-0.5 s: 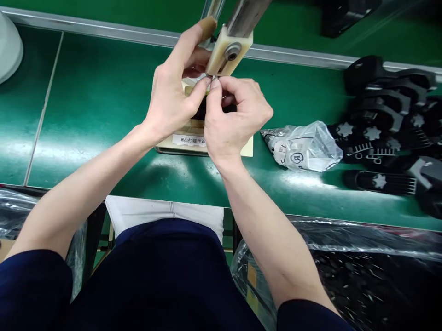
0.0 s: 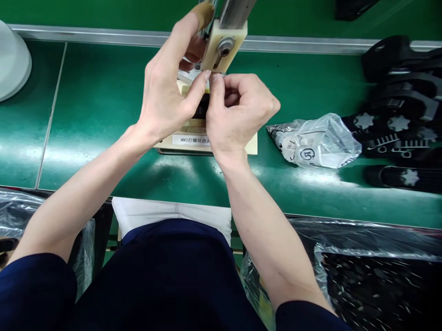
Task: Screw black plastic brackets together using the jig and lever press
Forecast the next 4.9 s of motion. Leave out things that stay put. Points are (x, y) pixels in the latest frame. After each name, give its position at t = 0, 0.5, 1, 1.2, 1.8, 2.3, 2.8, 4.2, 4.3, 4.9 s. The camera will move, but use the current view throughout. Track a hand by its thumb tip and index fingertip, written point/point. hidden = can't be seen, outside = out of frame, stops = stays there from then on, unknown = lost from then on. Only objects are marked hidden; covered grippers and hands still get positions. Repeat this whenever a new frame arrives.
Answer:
small metal screw: (213, 74) (209, 83) (210, 80) (206, 79) (208, 76) (212, 76) (215, 74) (193, 157) stops
left hand: (204, 76)/(205, 13) (212, 61)/(197, 18) (223, 75)/(190, 16) (210, 66)/(178, 32) (200, 64)/(186, 57) (199, 73)/(190, 51) (199, 73)/(194, 51) (193, 162)/(185, 132) (189, 165)/(185, 134) (191, 157)/(177, 128)
right hand: (214, 71)/(212, 91) (208, 78)/(205, 87) (211, 82)/(206, 88) (206, 80)/(201, 89) (205, 85)/(212, 79) (204, 83)/(213, 73) (209, 79)/(213, 67) (197, 154)/(200, 163) (195, 160)/(196, 168) (192, 161)/(191, 166)

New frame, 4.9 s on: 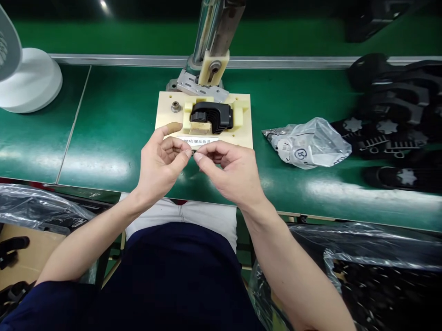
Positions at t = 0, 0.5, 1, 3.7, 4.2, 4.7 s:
small metal screw: (193, 152) (207, 95) (208, 89) hidden hidden hidden
left hand: (195, 151)/(183, 128) (195, 94)/(198, 64) (200, 92)/(210, 52) (194, 100)/(194, 56) (161, 135)/(161, 107) (151, 173)/(154, 162)
right hand: (195, 155)/(194, 159) (207, 91)/(205, 99) (209, 87)/(203, 96) unknown

